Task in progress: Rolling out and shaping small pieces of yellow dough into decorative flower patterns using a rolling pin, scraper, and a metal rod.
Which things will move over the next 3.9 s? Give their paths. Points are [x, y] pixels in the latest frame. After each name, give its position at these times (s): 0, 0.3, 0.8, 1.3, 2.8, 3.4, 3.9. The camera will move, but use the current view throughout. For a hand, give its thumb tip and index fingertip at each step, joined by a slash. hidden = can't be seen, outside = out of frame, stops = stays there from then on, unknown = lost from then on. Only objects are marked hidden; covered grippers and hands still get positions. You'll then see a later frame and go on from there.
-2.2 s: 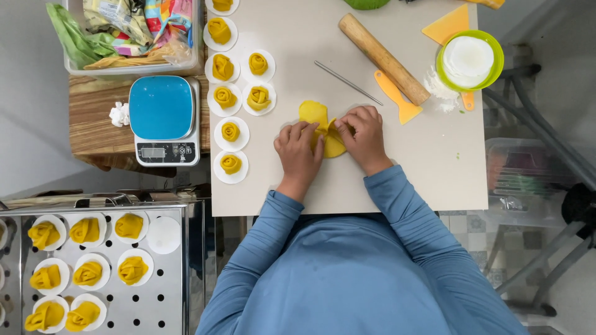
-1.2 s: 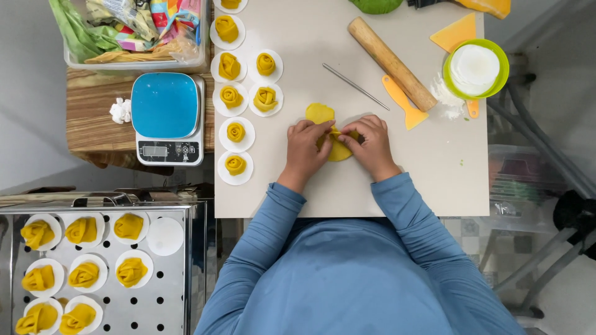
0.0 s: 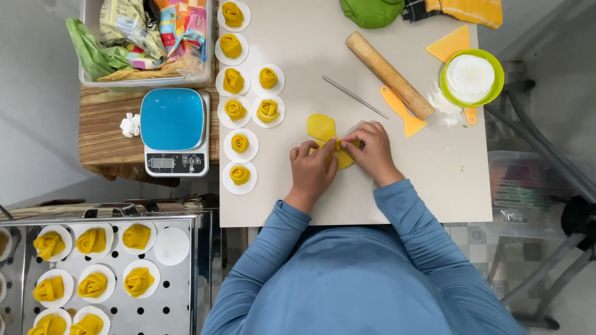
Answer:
left hand: [334, 154]/[334, 141] [331, 151]/[332, 138] [339, 157]/[338, 144] [342, 169]/[339, 153] [329, 154]/[313, 134] [317, 131]/[309, 114] [319, 133]/[309, 116]
right hand: [341, 143]/[346, 142] [342, 143]/[345, 141] [347, 138]/[356, 137] [341, 145]/[350, 140] [347, 132]/[353, 131] [334, 128]/[339, 121] [353, 112]/[357, 107]

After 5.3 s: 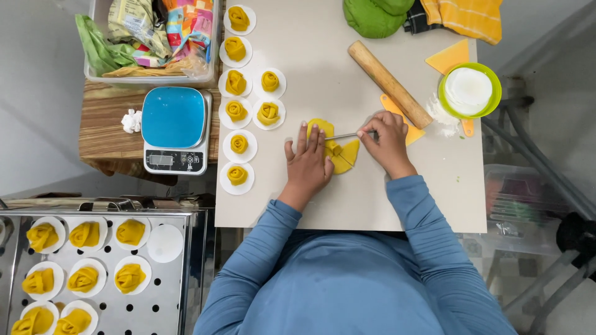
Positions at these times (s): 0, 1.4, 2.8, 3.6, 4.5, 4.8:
thin metal rod: [350, 135] [349, 126] [347, 120] [361, 109] stops
left hand: [328, 158]/[323, 132] [328, 154]/[328, 121] [327, 139]/[327, 112] [314, 128]/[316, 114] [312, 123]/[311, 121] [313, 127]/[312, 128]
right hand: [359, 135]/[364, 133] [357, 120]/[368, 125] [342, 121]/[354, 119] [328, 122]/[329, 119] [318, 122]/[316, 120] [321, 123]/[322, 123]

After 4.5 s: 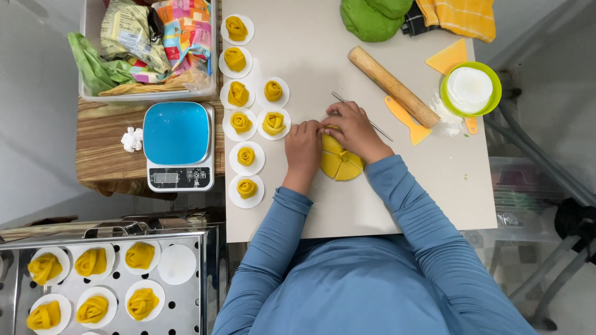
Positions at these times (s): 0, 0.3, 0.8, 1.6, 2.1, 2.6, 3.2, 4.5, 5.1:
flat yellow dough piece cut into petals: [338, 155] [340, 156] [343, 156] [345, 157] [345, 159] stops
left hand: [319, 131]/[318, 130] [321, 136]/[320, 137] [326, 138]/[323, 134] [331, 145]/[329, 144] [328, 160]/[327, 148] [335, 168]/[333, 150] [337, 166]/[332, 145] [339, 165]/[336, 151] [339, 165]/[335, 149]
right hand: [325, 131]/[323, 128] [329, 132]/[329, 131] [332, 132]/[334, 133] [336, 141]/[340, 138] [338, 143]/[340, 140] [339, 144]/[340, 139] [341, 144]/[342, 141] [352, 148]/[352, 146] [354, 155]/[356, 154]

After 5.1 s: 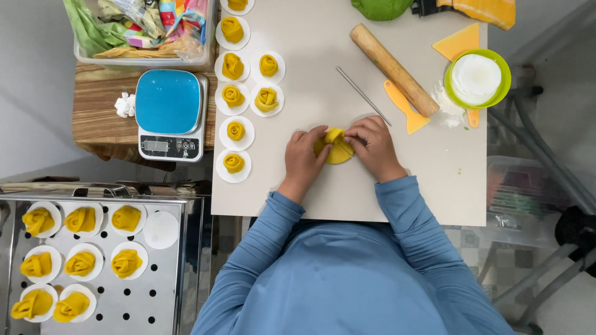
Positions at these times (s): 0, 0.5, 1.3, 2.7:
left hand: [328, 145]/[325, 129] [329, 150]/[328, 126] [333, 156]/[330, 135] [328, 151]/[322, 142]
right hand: [343, 136]/[345, 135] [347, 141]/[344, 139] [351, 142]/[344, 145] outside

